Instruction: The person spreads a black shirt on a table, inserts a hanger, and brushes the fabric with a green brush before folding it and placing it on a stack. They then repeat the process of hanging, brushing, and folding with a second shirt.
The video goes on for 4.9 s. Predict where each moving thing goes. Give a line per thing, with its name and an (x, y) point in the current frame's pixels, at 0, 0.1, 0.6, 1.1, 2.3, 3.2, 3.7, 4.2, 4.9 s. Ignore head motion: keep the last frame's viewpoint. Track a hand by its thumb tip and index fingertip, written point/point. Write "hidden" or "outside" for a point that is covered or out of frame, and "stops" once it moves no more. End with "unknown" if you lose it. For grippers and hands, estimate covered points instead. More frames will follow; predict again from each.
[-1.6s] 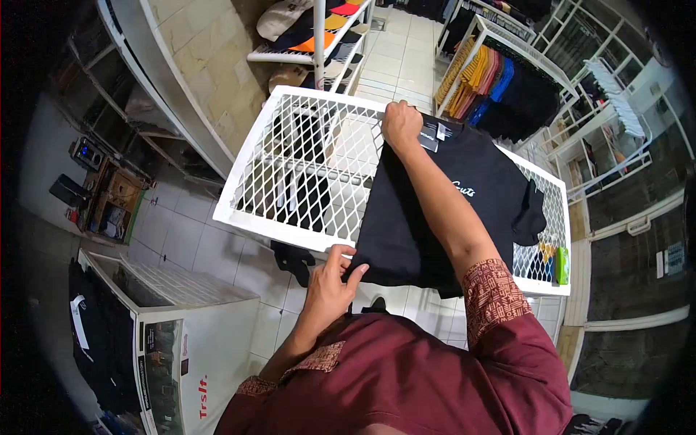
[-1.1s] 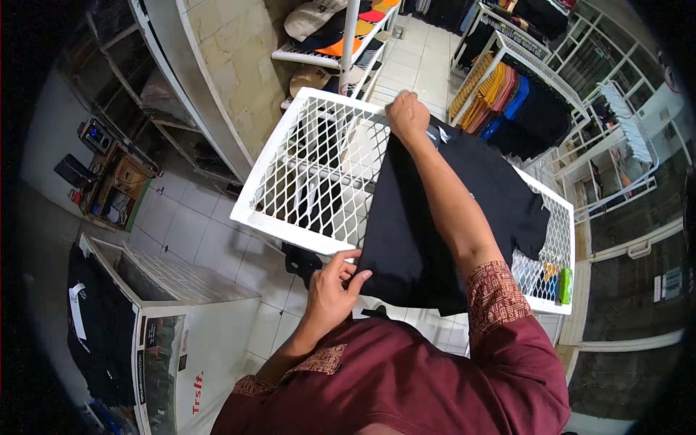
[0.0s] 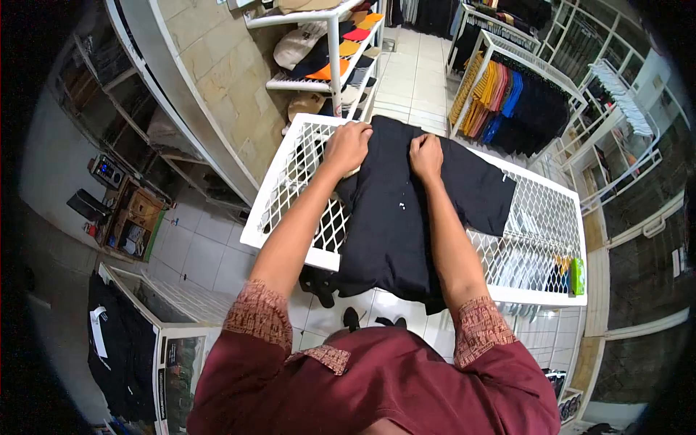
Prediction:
black printed T-shirt: (402, 212) (401, 210) (404, 207) (370, 206) (379, 224) (412, 226) (449, 179) (445, 221) (438, 209)
left hand: (370, 131)/(366, 128) (377, 132)/(368, 125) (360, 114)/(353, 122) (270, 97)/(260, 95) (287, 252)/(264, 247) (318, 185)/(329, 177) (385, 69)/(383, 69) (387, 211)/(382, 203) (349, 205)/(345, 206)
right hand: (415, 137)/(421, 140) (415, 138)/(420, 142) (417, 133)/(419, 138) (406, 138)/(419, 135) (484, 251)/(486, 252) (540, 224)/(548, 203) (575, 137)/(579, 130) (534, 244)/(539, 231) (538, 255)/(542, 249)

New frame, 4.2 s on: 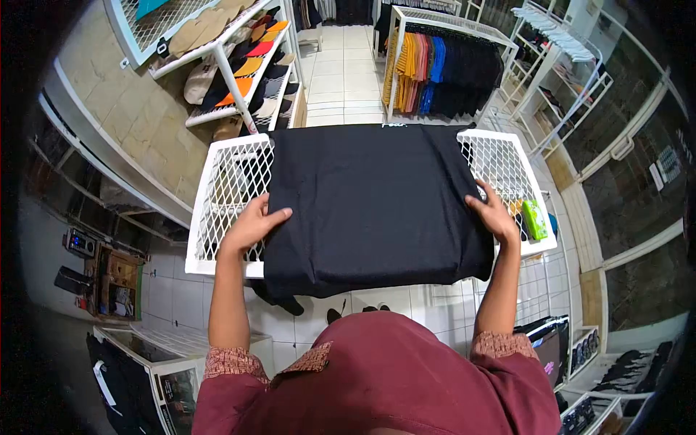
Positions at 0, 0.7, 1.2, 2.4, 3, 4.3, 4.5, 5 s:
black printed T-shirt: (375, 201) (364, 193) (363, 199) stops
white hanger with red label: hidden hidden hidden hidden (441, 276) (389, 325) (394, 322) (386, 307)
left hand: (289, 210)/(288, 203) (258, 214)/(259, 216) (248, 236)/(251, 238) (427, 303)/(423, 299) (428, 262)/(429, 260) (377, 333)/(369, 327) (380, 332)/(368, 323) (308, 288)/(303, 275)
right hand: (465, 199)/(472, 184) (475, 209)/(481, 201) (481, 232)/(488, 216) (459, 293)/(462, 283) (446, 286)/(449, 277) (419, 330)/(413, 317) (415, 324)/(411, 313) (406, 311)/(405, 299)

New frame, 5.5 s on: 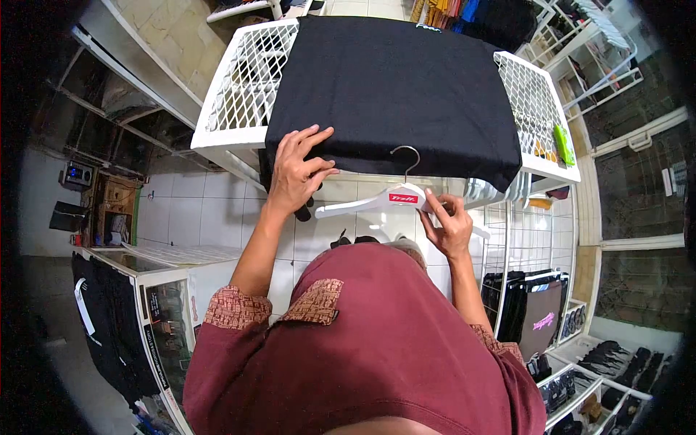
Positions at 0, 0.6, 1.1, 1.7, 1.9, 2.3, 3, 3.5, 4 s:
white hanger with red label: (402, 198) (376, 195) (474, 160) (478, 159) (470, 152) hidden hidden hidden hidden
left hand: (330, 171)/(330, 165) (322, 147)/(319, 144) (324, 157)/(322, 156) (357, 113)/(348, 101) (357, 112)/(347, 102) (354, 110)/(345, 98) (368, 120)/(347, 97) (366, 127)/(338, 73) (320, 143)/(323, 128)
right hand: (424, 212)/(425, 192) (405, 208)/(400, 189) (468, 157)/(480, 133) (459, 131)/(463, 125) (507, 138)/(507, 131) (516, 203)/(518, 190) (425, 126)/(448, 116) (425, 137)/(454, 89) (463, 156)/(464, 144)

